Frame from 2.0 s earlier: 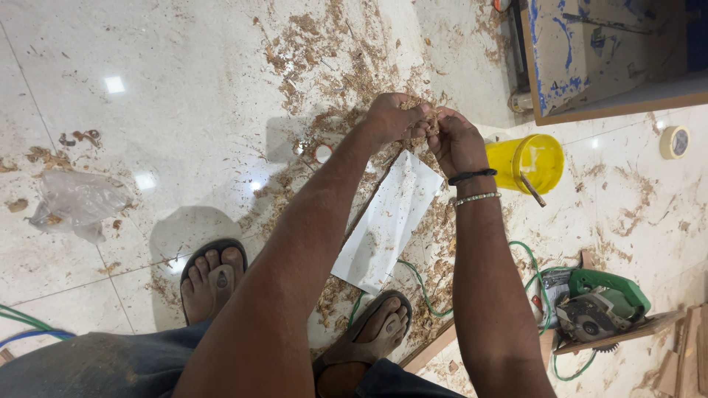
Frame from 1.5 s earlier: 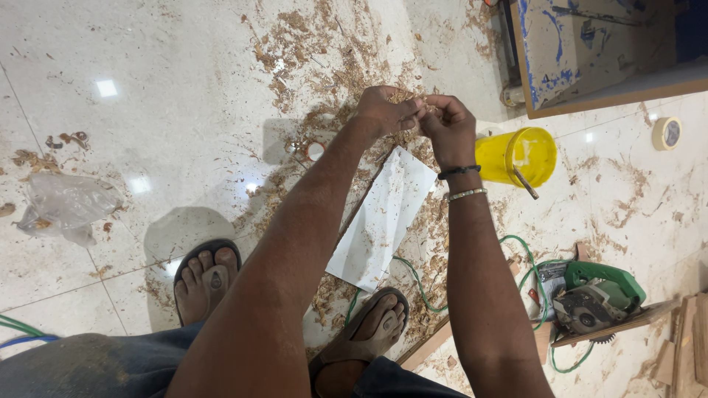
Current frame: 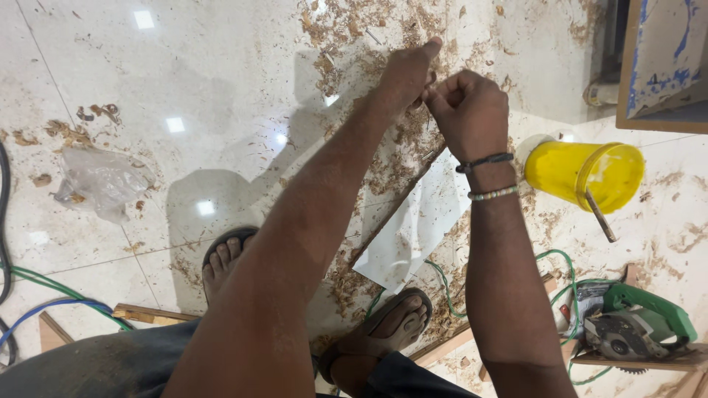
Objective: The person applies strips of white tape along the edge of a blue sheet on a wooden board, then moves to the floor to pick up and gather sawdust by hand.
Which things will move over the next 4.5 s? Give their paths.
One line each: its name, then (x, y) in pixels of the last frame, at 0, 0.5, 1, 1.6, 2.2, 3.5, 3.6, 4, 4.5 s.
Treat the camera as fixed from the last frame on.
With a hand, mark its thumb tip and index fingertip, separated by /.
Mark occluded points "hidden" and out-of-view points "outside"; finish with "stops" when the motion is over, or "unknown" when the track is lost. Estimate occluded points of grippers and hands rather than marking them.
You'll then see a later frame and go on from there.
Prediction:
clump of sawdust and wood shavings: (428, 84) (432, 62) (455, 79) (462, 80) (457, 79) (464, 76) (467, 76) stops
left hand: (435, 43)/(433, 68) (437, 33)/(440, 49) (468, 46)/(466, 62) (467, 51)/(469, 57) (463, 51)/(463, 57) (468, 47)/(481, 64) (471, 47)/(483, 67) (476, 47)/(487, 68) (478, 49)/(489, 70)
right hand: (435, 97)/(444, 99) (296, 222)/(311, 199) (352, 163)/(354, 160) (545, 92)/(505, 113) (523, 94)/(497, 113) (521, 84)/(506, 74) (536, 84)/(503, 89) (511, 97)/(511, 93) (542, 84)/(517, 95)

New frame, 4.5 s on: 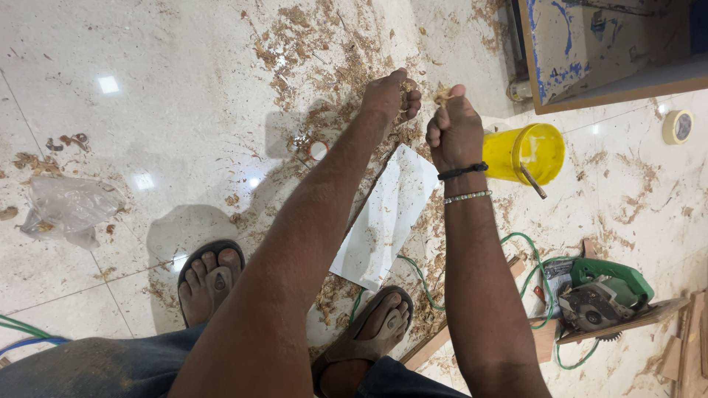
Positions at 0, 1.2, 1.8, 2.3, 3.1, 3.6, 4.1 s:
left hand: (407, 63)/(420, 79) (406, 62)/(416, 76) (405, 62)/(418, 78) (408, 68)/(423, 77) (412, 62)/(428, 76) (410, 60)/(426, 68) (409, 55)/(426, 64)
right hand: (462, 84)/(445, 95) (464, 91)/(442, 98) (450, 104)/(447, 80) (468, 79)/(454, 74) (448, 96)/(455, 66) (483, 68)/(457, 79) (453, 84)/(451, 69)

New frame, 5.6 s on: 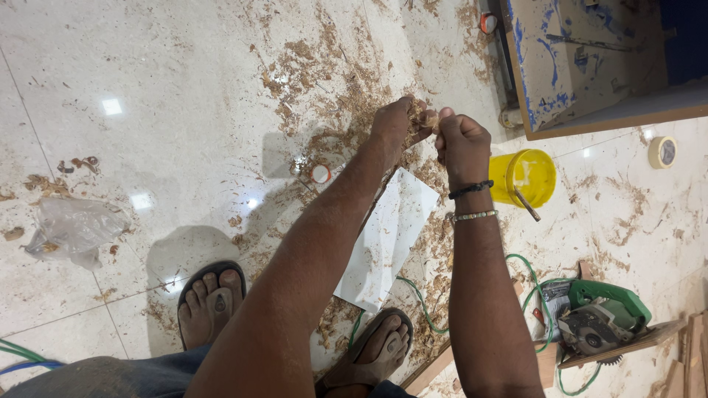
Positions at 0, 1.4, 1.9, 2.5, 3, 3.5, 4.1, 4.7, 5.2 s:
clump of sawdust and wood shavings: (418, 114) (397, 114) (361, 93) (331, 90) (357, 88) (397, 101) (411, 111) (420, 115) (421, 114)
left hand: (412, 88)/(430, 99) (401, 87)/(408, 106) (357, 72)/(366, 86) (327, 73)/(337, 86) (357, 64)/(361, 80) (399, 72)/(406, 91) (414, 82)/(423, 103) (417, 76)/(436, 90) (415, 76)/(434, 92)
right hand: (444, 110)/(438, 134) (430, 175)/(452, 176) (410, 148)/(414, 141) (382, 111)/(374, 104) (367, 158)/(358, 146) (452, 115)/(432, 140) (433, 137)/(431, 123) (466, 106)/(455, 97) (480, 107)/(456, 121)

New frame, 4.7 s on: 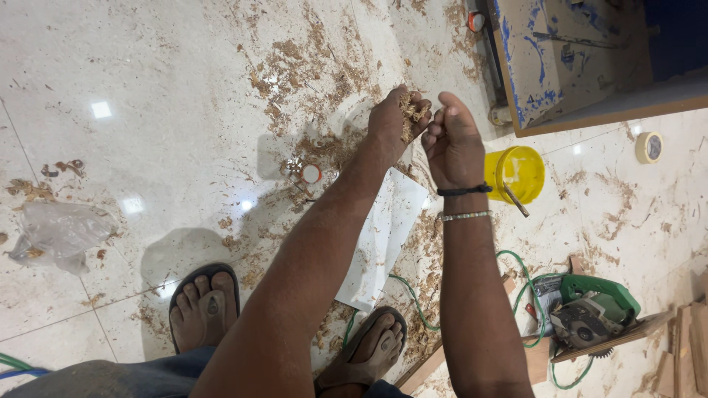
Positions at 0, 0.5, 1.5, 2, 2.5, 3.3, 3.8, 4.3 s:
right hand: (454, 104)/(443, 95) (468, 105)/(445, 120) (460, 103)/(445, 121) (447, 109)/(443, 105) (445, 108)/(438, 102) (439, 109)/(438, 102) (466, 97)/(453, 114) (443, 110)/(442, 102)

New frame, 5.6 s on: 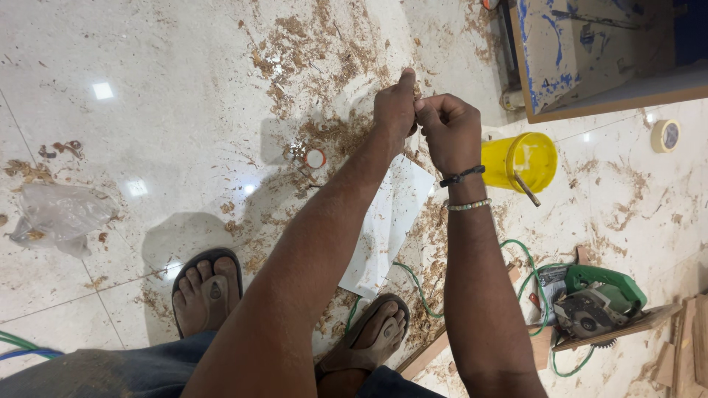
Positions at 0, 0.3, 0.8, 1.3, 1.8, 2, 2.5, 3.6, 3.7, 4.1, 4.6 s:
clump of sawdust and wood shavings: (417, 99) (397, 90) (376, 91) (364, 91) (381, 92) (377, 89) (388, 87) (408, 99) (410, 98) (400, 99) (387, 92)
left hand: (411, 60)/(418, 94) (388, 51)/(403, 82) (366, 55)/(378, 76) (356, 55)/(369, 78) (377, 55)/(390, 81) (374, 52)/(388, 79) (384, 54)/(403, 78) (400, 59)/(426, 70) (399, 62)/(424, 72) (395, 58)/(414, 76) (387, 56)/(394, 79)
right hand: (418, 102)/(417, 109) (422, 107)/(421, 126) (367, 157)/(377, 151) (361, 143)/(356, 137) (343, 176)/(351, 167) (327, 160)/(334, 145) (421, 111)/(414, 102) (426, 97)/(429, 88) (426, 100)/(430, 93) (440, 97)/(439, 85) (380, 151)/(391, 135)

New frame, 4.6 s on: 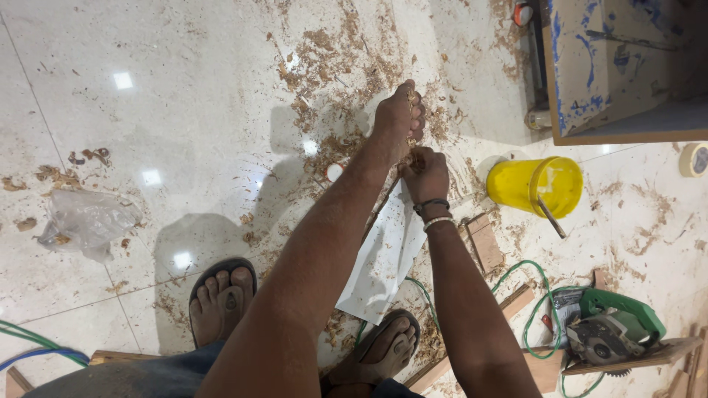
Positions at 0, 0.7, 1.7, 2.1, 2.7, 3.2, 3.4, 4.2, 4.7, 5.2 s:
clump of sawdust and wood shavings: (413, 108) (415, 114) (430, 114) (405, 105) (389, 117) (387, 118) (378, 116) (370, 109) (389, 111) (411, 121)
left hand: (415, 72)/(420, 95) (414, 78)/(426, 101) (427, 75)/(441, 101) (402, 68)/(413, 95) (381, 85)/(390, 102) (381, 86)/(391, 105) (371, 86)/(380, 104) (360, 75)/(372, 98) (384, 74)/(390, 90) (406, 81)/(423, 103)
right hand: (400, 164)/(412, 148) (456, 127)/(451, 127) (431, 124)/(434, 127) (436, 111)/(437, 136) (410, 150)/(411, 154) (394, 153)/(398, 152) (401, 145)/(405, 148) (385, 152)/(380, 147) (372, 178)/(365, 171) (451, 125)/(446, 120)

